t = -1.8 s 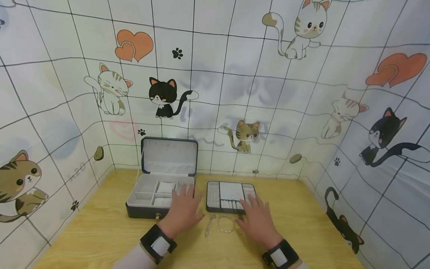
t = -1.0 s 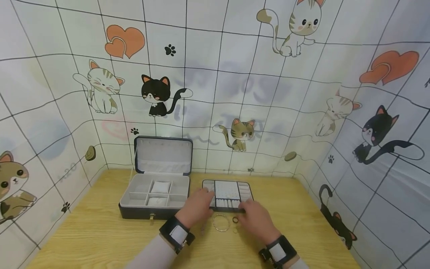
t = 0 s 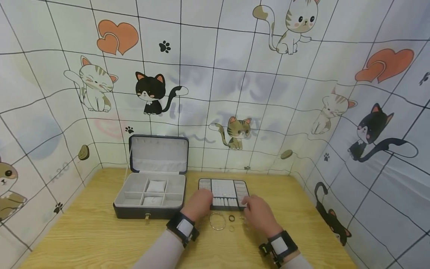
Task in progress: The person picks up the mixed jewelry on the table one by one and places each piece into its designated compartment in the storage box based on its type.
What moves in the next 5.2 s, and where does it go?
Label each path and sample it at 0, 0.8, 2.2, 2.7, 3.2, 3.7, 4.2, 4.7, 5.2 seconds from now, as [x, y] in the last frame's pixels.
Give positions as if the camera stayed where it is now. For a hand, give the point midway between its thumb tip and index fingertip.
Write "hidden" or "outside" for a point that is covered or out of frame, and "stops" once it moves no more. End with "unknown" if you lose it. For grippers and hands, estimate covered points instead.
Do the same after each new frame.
small silver earring: hidden [241, 217] hidden hidden hidden [241, 210] [241, 207] [243, 201] [239, 198]
right hand: [247, 207] [243, 214] [242, 219] [243, 220] [244, 220] [244, 208] [244, 201] [246, 198] [241, 195]

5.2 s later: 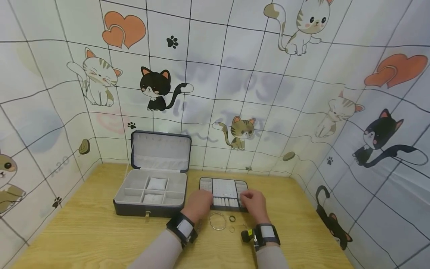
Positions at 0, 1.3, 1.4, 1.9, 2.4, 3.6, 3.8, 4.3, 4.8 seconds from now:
small silver earring: [241, 199] [233, 194] stops
right hand: [243, 196] [235, 194] [235, 194] [234, 193] [233, 193] [232, 193] [233, 193] [233, 193] [237, 192]

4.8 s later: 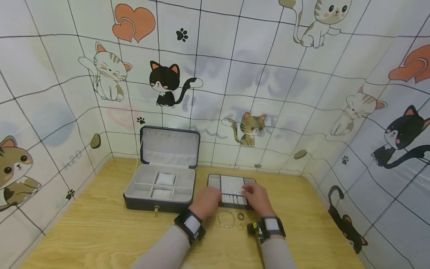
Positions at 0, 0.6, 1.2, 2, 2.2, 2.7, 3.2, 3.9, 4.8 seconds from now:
right hand: [245, 190] [251, 187] [257, 186] [251, 211] [253, 216] [255, 221] [255, 224] [256, 223] [253, 219]

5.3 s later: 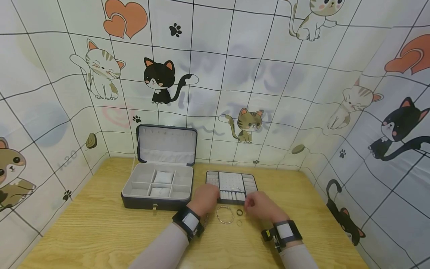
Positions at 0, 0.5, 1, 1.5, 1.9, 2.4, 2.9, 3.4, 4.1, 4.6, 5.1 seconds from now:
small silver earring: [245, 211] [244, 206] [243, 200] [249, 199] [248, 197] [244, 193] [242, 185] [239, 185] stops
right hand: [249, 210] [247, 202] [247, 198] [252, 196] [251, 195] [248, 188] [245, 182] [242, 182] stops

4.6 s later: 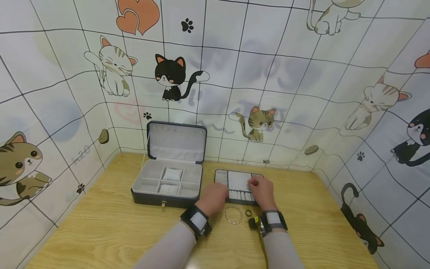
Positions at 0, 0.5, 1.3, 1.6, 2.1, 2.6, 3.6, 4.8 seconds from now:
right hand: [251, 183] [251, 184] [250, 185] [252, 185] [254, 185] [254, 185] [255, 181] [244, 206]

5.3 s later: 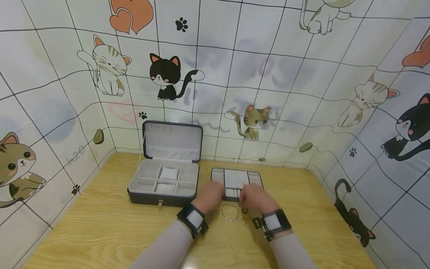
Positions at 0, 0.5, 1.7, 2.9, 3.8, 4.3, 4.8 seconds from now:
dark ring: [245, 210] hidden hidden hidden [249, 191] [246, 193] [245, 193]
right hand: [245, 206] [246, 210] [243, 209] [247, 203] [253, 194] [249, 195] [248, 195]

